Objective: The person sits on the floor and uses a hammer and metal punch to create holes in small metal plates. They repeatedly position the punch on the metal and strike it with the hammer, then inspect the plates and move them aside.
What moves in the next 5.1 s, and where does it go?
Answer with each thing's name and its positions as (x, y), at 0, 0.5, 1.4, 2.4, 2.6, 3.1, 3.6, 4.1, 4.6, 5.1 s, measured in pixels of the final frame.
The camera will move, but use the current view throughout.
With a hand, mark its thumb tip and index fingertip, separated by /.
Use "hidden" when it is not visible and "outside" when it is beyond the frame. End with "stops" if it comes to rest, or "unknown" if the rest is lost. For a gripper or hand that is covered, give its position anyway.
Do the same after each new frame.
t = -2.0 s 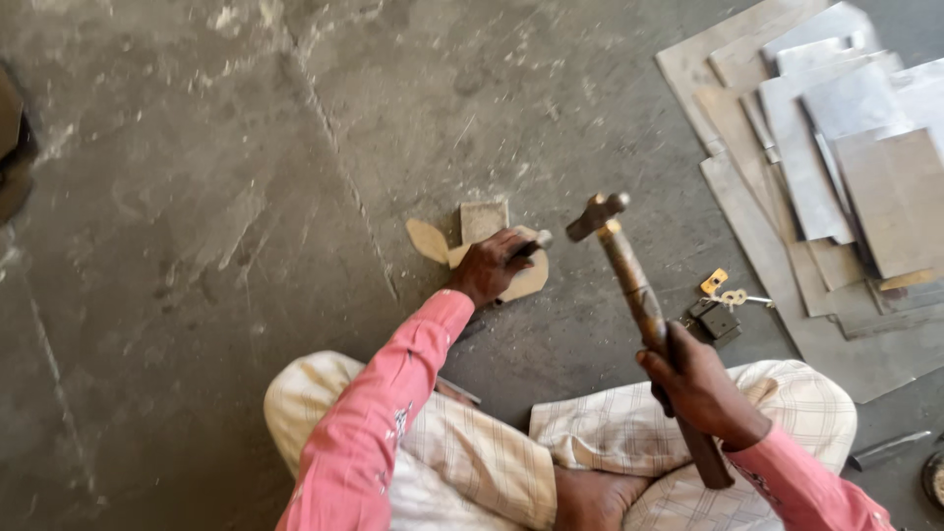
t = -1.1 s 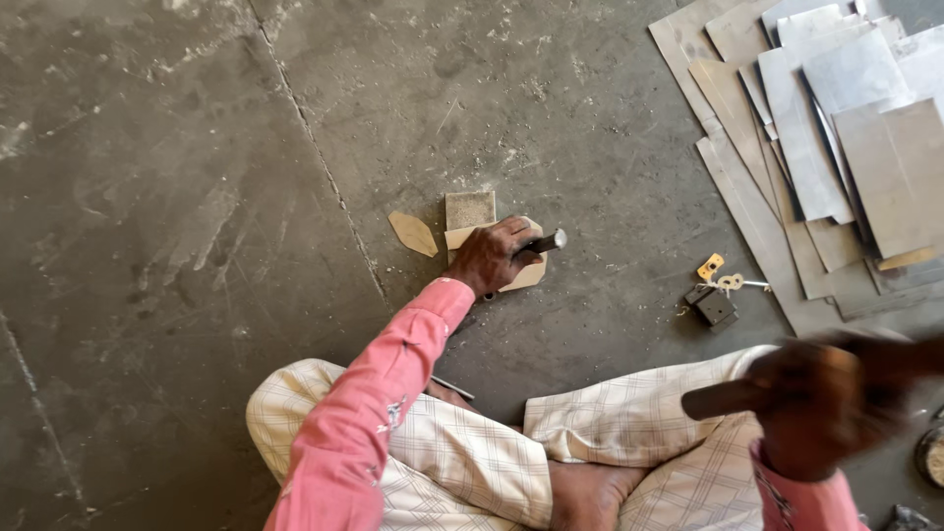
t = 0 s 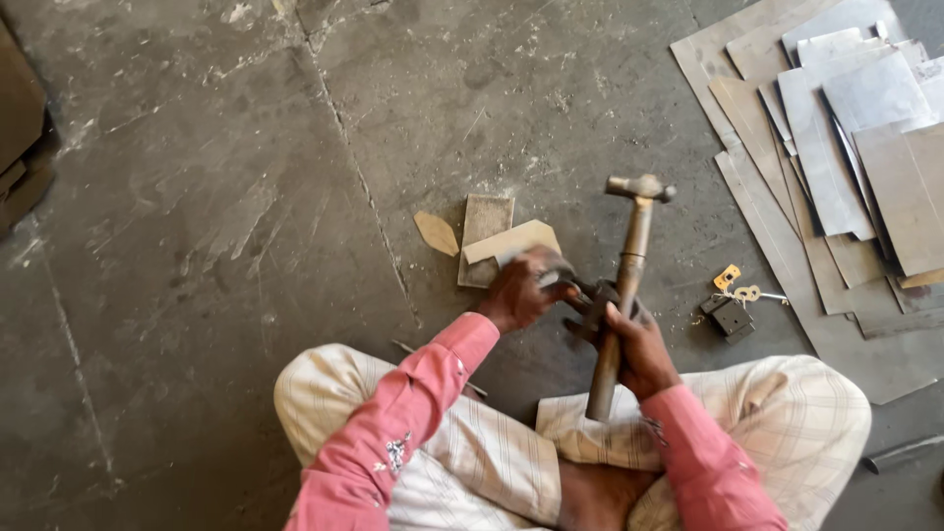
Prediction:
ball-peen hammer: (628, 273) (632, 313) (571, 338) (544, 324) (528, 333) (535, 332) (576, 358) (569, 353) (529, 361) (529, 361)
octagonal metal plate: (528, 248) (510, 290) (468, 273) (464, 264) (458, 271) (462, 263) (450, 249) (424, 233) (423, 227) (432, 222)
stubby flat-headed steel punch: (577, 286) (564, 357) stops
left hand: (570, 285)/(552, 255) (475, 277)/(484, 272) (474, 282)/(457, 257) (470, 272)/(462, 258) (465, 273)/(463, 260) (466, 276)/(464, 264) (470, 267)/(464, 256) (455, 258)/(449, 248) (455, 253)/(449, 237) (453, 246)/(454, 245)
right hand: (608, 317)/(607, 301) (600, 348)/(613, 327) (585, 382)/(598, 371) (562, 370)/(581, 360) (561, 368)/(575, 360) (567, 362)/(583, 359) (589, 371)/(593, 378) (573, 266)/(575, 253) (557, 277)/(554, 265) (785, 307)/(790, 310)

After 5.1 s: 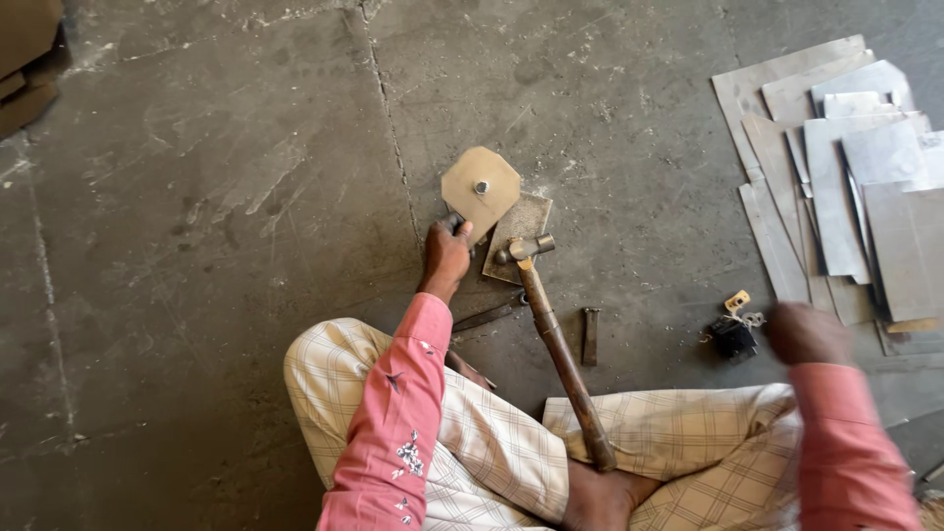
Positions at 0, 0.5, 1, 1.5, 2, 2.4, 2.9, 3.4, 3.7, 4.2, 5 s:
ball-peen hammer: (555, 339) (555, 339) (597, 331) (635, 287) (586, 257) (586, 267) (583, 273) (587, 267) (635, 277) (597, 274) (643, 296)
octagonal metal plate: (481, 189) (510, 206) (517, 217) (521, 224) (520, 226) (518, 222) (518, 230) (517, 225) (528, 222) (522, 226) (497, 206)
left hand: (472, 222)/(472, 222) (480, 227)/(478, 225) (489, 231)/(483, 224) (512, 251)/(495, 199) (511, 250)/(494, 199) (512, 249)/(493, 200) (512, 248)/(494, 203) (518, 257)/(495, 203) (509, 245)/(503, 252) (503, 245)/(483, 253) (489, 242)/(478, 237)
right hand: (772, 323)/(775, 327) (803, 354)/(796, 353) (597, 380)/(604, 360) (612, 304)/(619, 301) (594, 291)/(610, 284) (592, 301)/(606, 290) (594, 303)/(611, 296) (598, 295)/(615, 292) (635, 318)/(645, 319) (604, 305)/(618, 303) (640, 311)/(647, 316)

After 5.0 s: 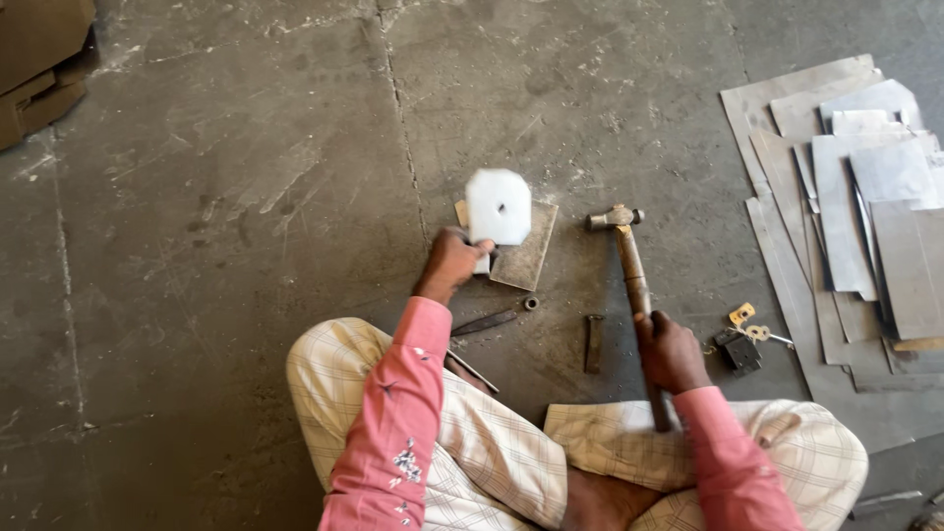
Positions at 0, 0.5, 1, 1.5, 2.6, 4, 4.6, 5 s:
octagonal metal plate: (499, 208) (478, 200) (534, 261) (562, 298) (565, 317) (568, 317) (562, 324) (509, 252)
long tapered steel punch: (887, 501) (883, 504) (855, 433) (578, 328) (582, 333) (579, 336) (579, 341) (595, 311)
left hand: (489, 243)/(479, 238) (491, 252)/(488, 225) (533, 284)/(535, 263) (543, 337)/(560, 287) (580, 357)/(583, 305) (575, 339)/(583, 314) (570, 339)/(587, 309) (512, 270)/(513, 277)
right hand: (634, 314)/(641, 320) (930, 480)/(932, 482) (826, 431)/(826, 406) (586, 342)/(597, 344) (575, 341)/(580, 341) (567, 336)/(569, 342) (563, 338)/(567, 340) (585, 314)/(589, 330)

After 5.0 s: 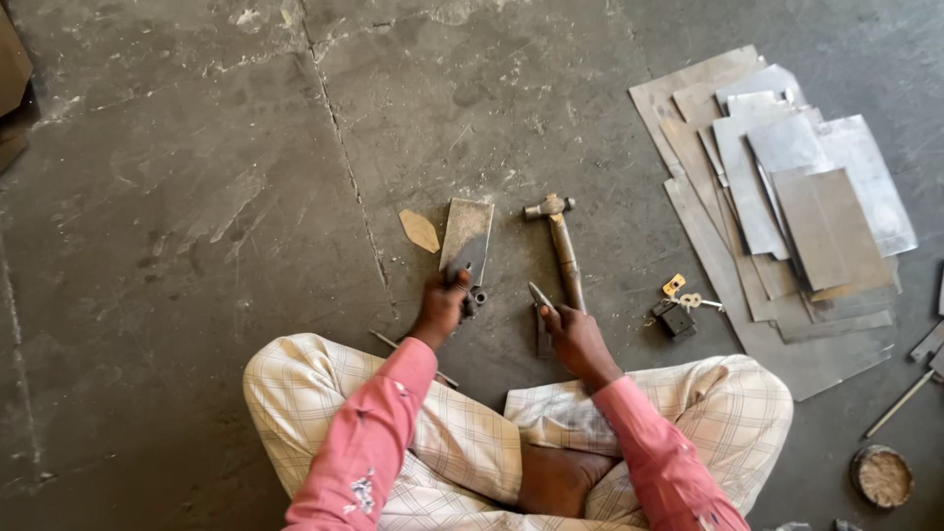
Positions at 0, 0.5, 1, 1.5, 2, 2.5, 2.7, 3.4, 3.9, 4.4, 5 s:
octagonal metal plate: (468, 267) (503, 302) (523, 309) (535, 311) (538, 317) (517, 294) (485, 270) (502, 296) (517, 329) (523, 331) (520, 323)
long tapered steel punch: (541, 299) (563, 295) (563, 295) (563, 295) (563, 295) (542, 289) (533, 286) (506, 299) (524, 337) stops
small brass lock piece: (674, 285) (656, 278) (519, 303) (528, 307) (534, 313) (506, 315) (486, 316) hidden hidden hidden hidden
left hand: (473, 283)/(475, 290) (474, 284)/(485, 301) (500, 285)/(506, 304) (512, 288)/(514, 300) (517, 293)/(518, 304) (486, 280)/(509, 286) (471, 274)/(486, 272) (507, 328)/(512, 273) (527, 355)/(538, 301) (530, 349)/(542, 303) (530, 347)/(545, 305)
right hand: (543, 314)/(550, 329) (649, 280)/(659, 272) (535, 308)/(529, 297) (543, 305)/(526, 302) (554, 305)/(538, 298) (529, 313)/(524, 292) (537, 309)/(543, 292) (518, 315)/(527, 305) (521, 357)/(519, 355) (520, 366)/(516, 364) (522, 353)/(525, 357)

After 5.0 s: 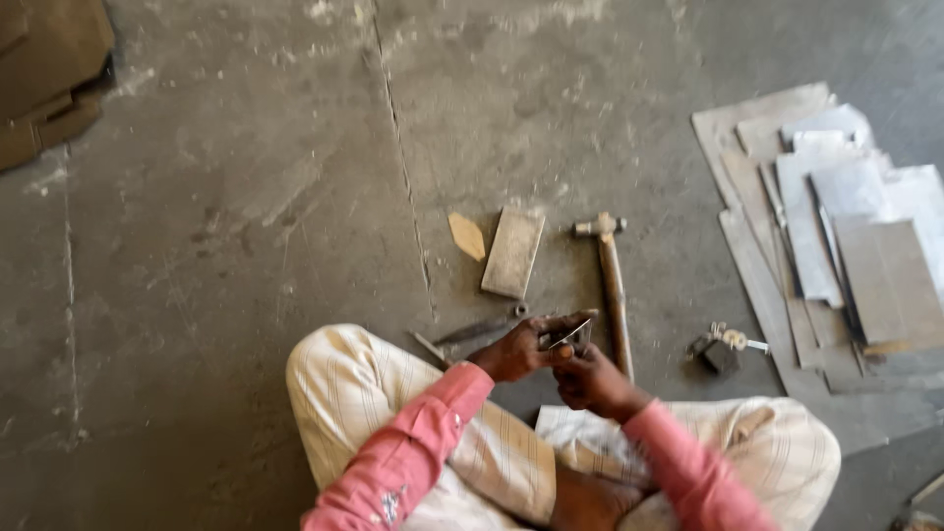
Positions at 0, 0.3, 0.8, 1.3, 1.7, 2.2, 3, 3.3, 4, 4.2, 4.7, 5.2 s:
ball-peen hammer: (615, 304) (615, 304) (615, 304) (615, 304) (615, 304) (615, 304) (615, 304) (615, 304) (615, 304) (615, 304) (615, 304) (586, 300)
octagonal metal plate: (566, 335) (559, 323) (564, 343) (564, 333) (560, 334) (573, 334) (567, 332) (572, 345) (565, 335) (521, 300) (513, 259) (507, 266)
long tapered steel punch: (569, 347) (570, 349) (570, 354) hidden hidden hidden hidden (562, 364) (548, 340) (567, 340) (545, 392) (545, 392)
left hand: (576, 361)/(593, 320) (575, 332)/(570, 306) (577, 377)/(590, 318) (582, 363)/(585, 308) (578, 360)/(574, 342) (583, 366)/(589, 335) (585, 356)/(586, 324) (576, 367)/(588, 343) (554, 373)/(564, 288) (547, 339)/(533, 270) (524, 305)/(509, 224) (500, 299)/(494, 239)
right hand: (560, 364)/(562, 369) (561, 356)/(570, 345) (560, 360)/(555, 356) (563, 363)/(558, 350) (563, 368)/(567, 356) (557, 367)/(557, 364) (555, 386)/(556, 391) (559, 390)/(562, 394) (541, 354)/(544, 353) (553, 361)/(561, 367) (596, 343)/(618, 327) (589, 336)/(596, 291)

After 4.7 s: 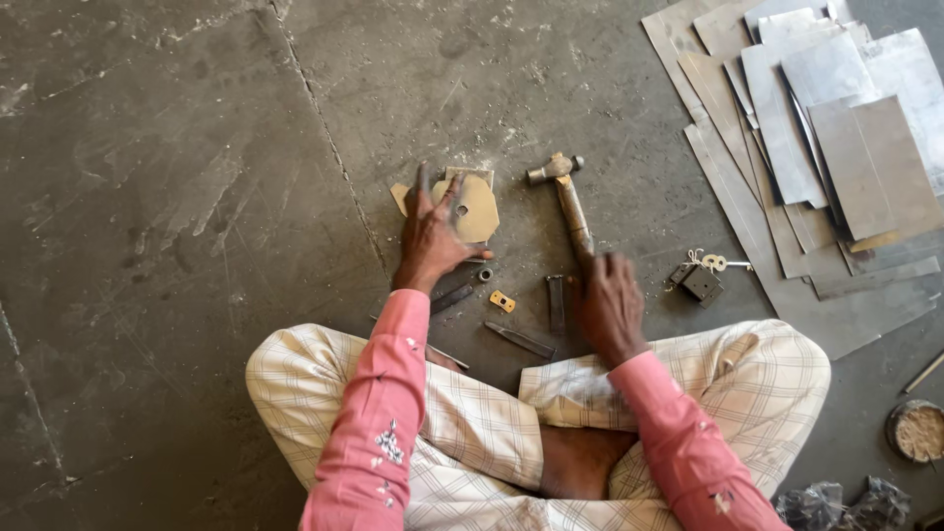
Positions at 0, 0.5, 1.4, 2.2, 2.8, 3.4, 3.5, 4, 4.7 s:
ball-peen hammer: (581, 243) (550, 245) (526, 247) (606, 236) stops
octagonal metal plate: (466, 209) (462, 217) (464, 219) (490, 262) (531, 277) (536, 277) (540, 282) (536, 277) (528, 272)
small brass lock piece: (501, 301) (501, 301) (501, 301) (509, 295) (530, 277) (535, 277) (540, 282) (534, 277) hidden
left hand: (487, 256)/(456, 171) (460, 255)/(444, 189) (460, 254)/(443, 193) (487, 281)/(493, 280) (519, 297)/(517, 293) (524, 296)/(521, 296) (526, 296)/(523, 297) (522, 290)/(521, 293) (509, 273)/(513, 289)
right hand: (569, 283)/(591, 264) (560, 280)/(559, 232) (546, 277)/(528, 237) (513, 299)/(513, 283) (552, 269)/(535, 259) (560, 267)/(537, 260) (561, 266)/(537, 260) (552, 270)/(537, 259) (572, 257)/(544, 253)

